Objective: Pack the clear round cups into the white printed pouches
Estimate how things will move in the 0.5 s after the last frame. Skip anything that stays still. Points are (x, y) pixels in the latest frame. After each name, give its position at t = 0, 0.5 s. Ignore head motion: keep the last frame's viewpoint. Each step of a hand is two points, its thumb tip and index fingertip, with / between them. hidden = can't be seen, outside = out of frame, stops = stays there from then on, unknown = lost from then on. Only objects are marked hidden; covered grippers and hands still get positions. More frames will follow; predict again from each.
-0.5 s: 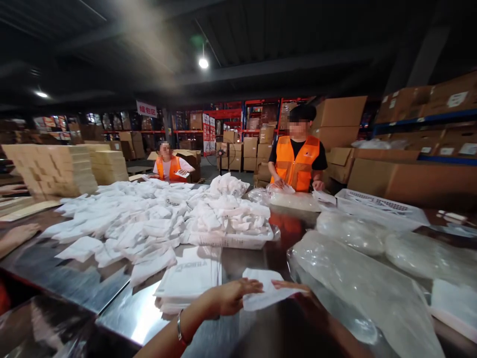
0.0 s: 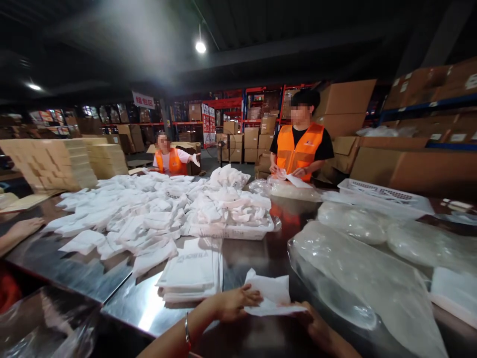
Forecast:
white printed pouch: (271, 294) (266, 283)
left hand: (246, 318)/(264, 312) (246, 274)/(248, 287)
right hand: (290, 304)/(284, 306) (290, 284)/(282, 291)

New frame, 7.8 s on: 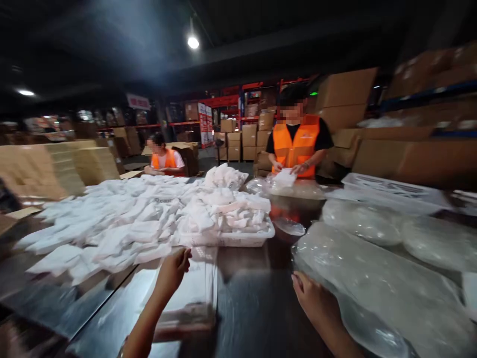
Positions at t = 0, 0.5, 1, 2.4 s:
white printed pouch: (191, 281) (183, 284) (186, 280) (179, 277)
left hand: (193, 250)/(192, 261) (184, 301)/(187, 301) (180, 277)/(185, 275) (143, 262)/(147, 253)
right hand: (299, 282)/(297, 282) (327, 279)/(327, 276) unknown

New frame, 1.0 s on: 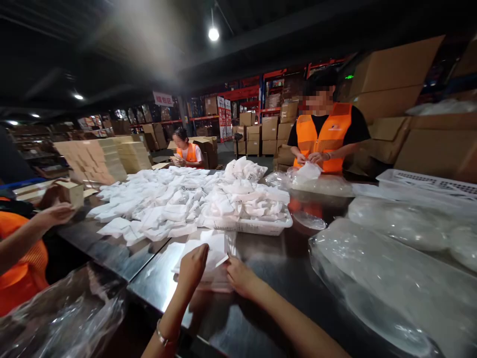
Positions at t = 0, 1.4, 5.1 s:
white printed pouch: (207, 254) (201, 250) (271, 296)
left hand: (203, 250)/(206, 250) (174, 234)/(176, 228) (261, 323)/(278, 310)

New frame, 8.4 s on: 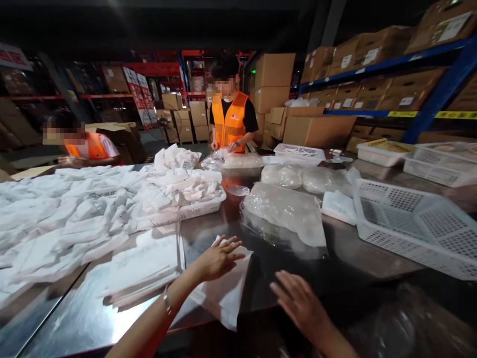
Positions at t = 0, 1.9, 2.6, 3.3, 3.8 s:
white printed pouch: (226, 281) (221, 241) (221, 258) (224, 269) (224, 269)
left hand: (231, 266)/(242, 258) (208, 251)/(216, 247) (203, 265)/(208, 270) (198, 269)/(203, 276) (199, 269)/(201, 275)
right hand: (286, 298)/(273, 290) (228, 237)/(226, 242) (243, 256)/(235, 265) (241, 253)/(245, 264) (237, 251)/(243, 264)

